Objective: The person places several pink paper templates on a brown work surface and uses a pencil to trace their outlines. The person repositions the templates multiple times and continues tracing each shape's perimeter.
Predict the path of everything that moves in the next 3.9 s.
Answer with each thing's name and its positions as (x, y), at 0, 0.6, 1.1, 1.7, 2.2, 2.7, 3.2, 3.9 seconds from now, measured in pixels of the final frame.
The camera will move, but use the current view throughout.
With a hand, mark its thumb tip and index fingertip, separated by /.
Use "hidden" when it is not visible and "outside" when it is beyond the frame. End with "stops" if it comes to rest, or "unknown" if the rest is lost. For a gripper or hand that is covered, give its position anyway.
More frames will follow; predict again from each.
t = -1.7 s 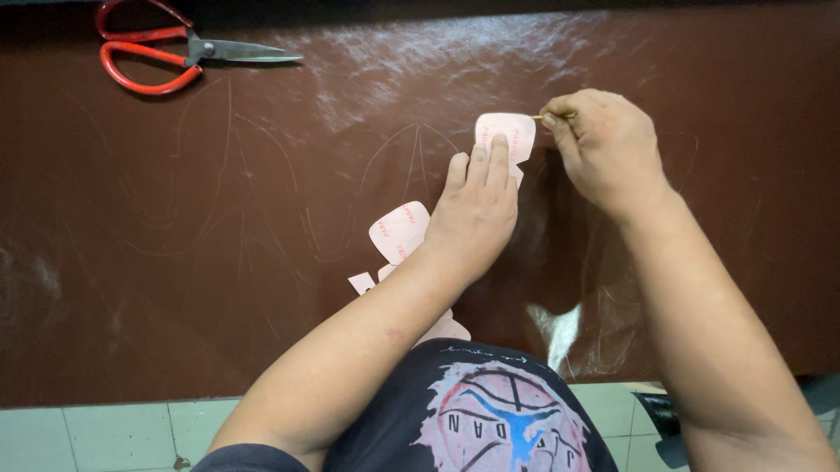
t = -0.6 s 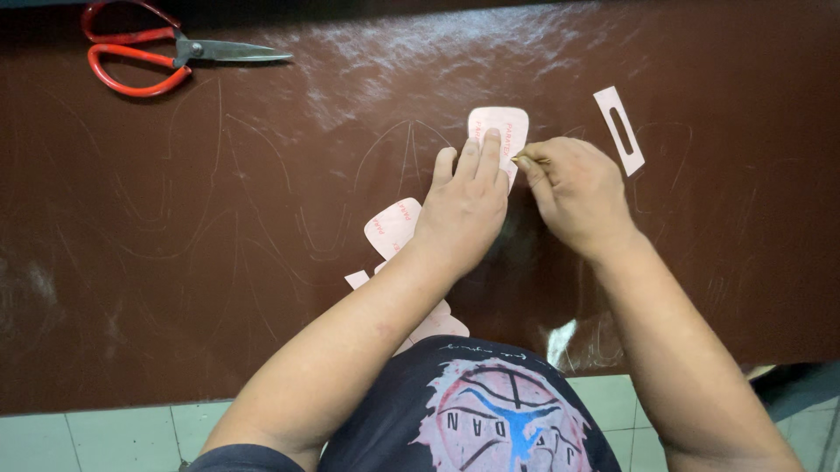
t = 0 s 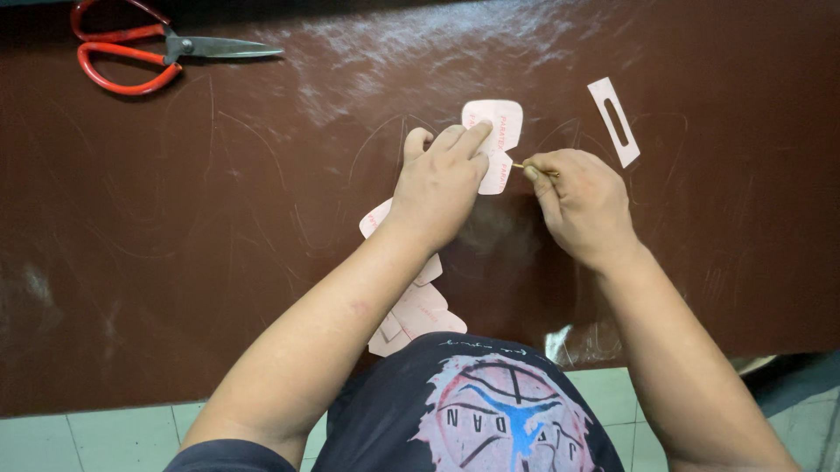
thin yellow tracing pencil: (528, 168) (520, 193) (511, 198) (518, 194) (516, 163) (487, 150) (599, 128) (536, 122)
pink notched paper template: (492, 143) (493, 144) (492, 144) (492, 144) (492, 140) (488, 138) (474, 141) (420, 137)
left hand: (472, 177)/(477, 171) (470, 177)/(477, 174) (471, 175)/(480, 168) (475, 180)/(478, 170) (505, 202)/(497, 160) (509, 209)/(497, 207) (465, 197)/(457, 177) (417, 177)/(417, 152)
right hand: (525, 176)/(530, 170) (513, 197)/(518, 191) (504, 201)/(509, 195) (507, 199)/(511, 194) (507, 167)/(508, 161) (480, 160)/(481, 152) (596, 114)/(580, 119) (515, 124)/(521, 122)

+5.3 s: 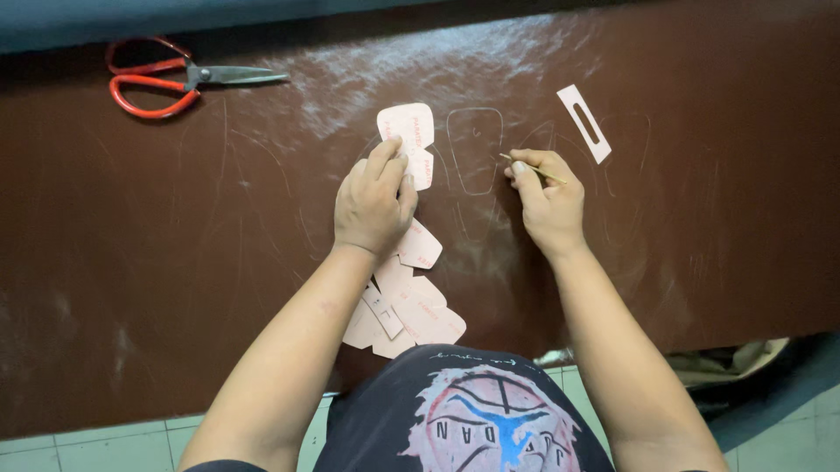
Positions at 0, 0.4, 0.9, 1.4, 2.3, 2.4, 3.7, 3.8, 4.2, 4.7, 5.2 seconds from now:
thin yellow tracing pencil: (532, 168) (524, 167) (560, 219) (554, 242) (442, 309) (440, 290) (486, 296) (492, 289) (515, 264) (473, 285) (450, 315)
pink notched paper template: (421, 307) (421, 307) (421, 307) (421, 307) (432, 279) (439, 273) (490, 262) (484, 263) (484, 262) (455, 283) (437, 325)
pink notched paper template: (371, 332) (371, 332) (371, 332) (371, 332) (445, 351) (451, 346) (437, 326) (437, 326) (437, 326) (437, 326) (395, 335)
pink paper strip with two holes: (378, 307) (378, 307) (378, 307) (378, 307) (423, 283) (435, 273) (444, 273) (453, 278) (445, 265) (426, 262) (415, 294)
left hand: (409, 178)/(406, 159) (409, 182)/(406, 160) (409, 181)/(406, 158) (405, 183)/(408, 152) (427, 325)/(410, 280) (434, 320)/(419, 273) (410, 302)/(414, 266) (429, 294)/(438, 249) (421, 274)/(420, 267) (415, 281)/(406, 276) (400, 306)/(394, 295)
right hand: (520, 166)/(513, 156) (511, 164)/(506, 155) (563, 214)/(554, 197) (561, 241)/(562, 221) (451, 301)/(437, 277) (451, 290)/(436, 264) (470, 298)/(494, 277) (482, 293)/(506, 267) (492, 280)/(514, 256) (451, 307)/(483, 269) (454, 340)/(449, 303)

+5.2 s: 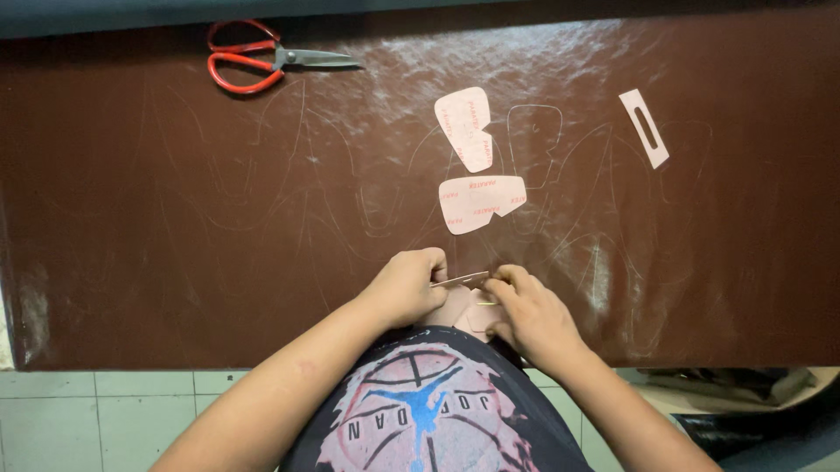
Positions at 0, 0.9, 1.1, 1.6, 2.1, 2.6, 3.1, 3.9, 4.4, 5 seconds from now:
thin yellow tracing pencil: (490, 303) (461, 303) (454, 303) hidden hidden hidden hidden hidden hidden (422, 234)
pink notched paper template: (480, 202) (480, 202) (480, 202) (480, 202) (467, 222) (465, 258) (465, 259) (477, 271) (420, 323) (365, 315)
pink notched paper template: (475, 312) (469, 305) (440, 306) (439, 285) (373, 272) (396, 319) (368, 259) (375, 259) (321, 272) (348, 273)
pink notched paper template: (445, 309) (431, 311) (416, 335) (400, 317) (334, 300) (433, 306) (420, 303) (420, 303) (310, 261) (336, 303)
pink paper strip with two holes: (458, 279) (430, 272) (430, 272) (407, 269) (333, 246) (398, 269) (376, 233) (538, 143) stops
left hand: (442, 289)/(437, 278) (416, 288)/(409, 280) (420, 292)/(411, 287) (405, 284)/(398, 275) (321, 267)/(330, 258) (386, 290)/(394, 283) (362, 257)/(363, 247) (385, 283)/(359, 215) (321, 266)/(236, 232) (331, 283)/(348, 262)
right hand: (491, 328)/(490, 292) (478, 316)/(488, 291) (452, 323)/(453, 280) (447, 278)/(454, 249) (481, 227)/(506, 193) (473, 265)/(491, 224) (474, 265)/(494, 235) (492, 252)/(498, 243) (456, 309)/(449, 282) (404, 259)/(401, 257)

